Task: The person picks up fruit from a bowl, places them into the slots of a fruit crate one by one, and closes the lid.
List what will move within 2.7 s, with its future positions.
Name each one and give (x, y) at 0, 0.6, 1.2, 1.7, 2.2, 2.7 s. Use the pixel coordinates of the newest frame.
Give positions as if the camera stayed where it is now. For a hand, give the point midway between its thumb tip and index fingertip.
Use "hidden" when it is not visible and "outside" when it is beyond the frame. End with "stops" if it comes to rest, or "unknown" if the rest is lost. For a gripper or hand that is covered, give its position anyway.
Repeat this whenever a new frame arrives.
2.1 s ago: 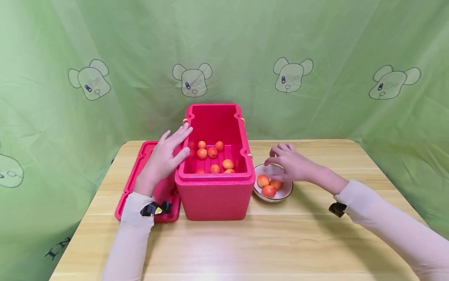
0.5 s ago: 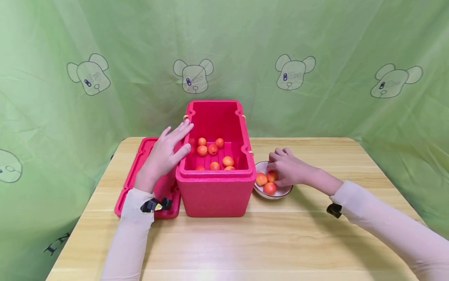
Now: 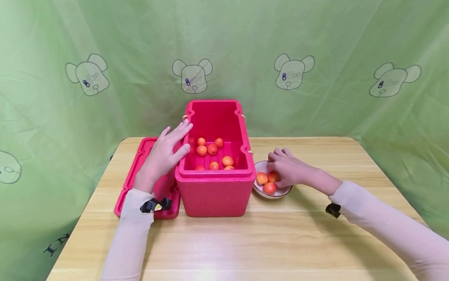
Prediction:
small orange fruit: (274, 177) (275, 173) (277, 166) (277, 156) (280, 133) (269, 108)
right hand: (284, 179) (284, 174) (288, 166) (288, 156) (291, 136) (281, 111)

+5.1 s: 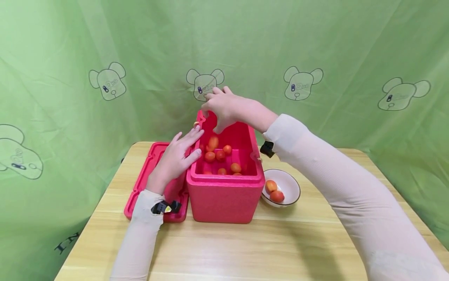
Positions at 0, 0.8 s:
small orange fruit: (213, 143) (224, 163)

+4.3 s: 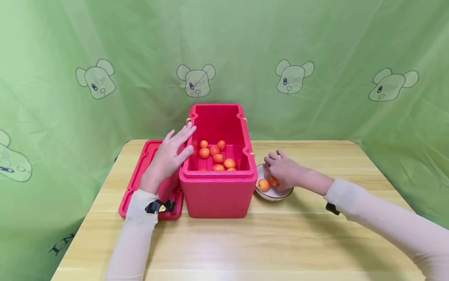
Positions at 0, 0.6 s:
small orange fruit: (274, 180) (260, 120)
right hand: (286, 181) (271, 123)

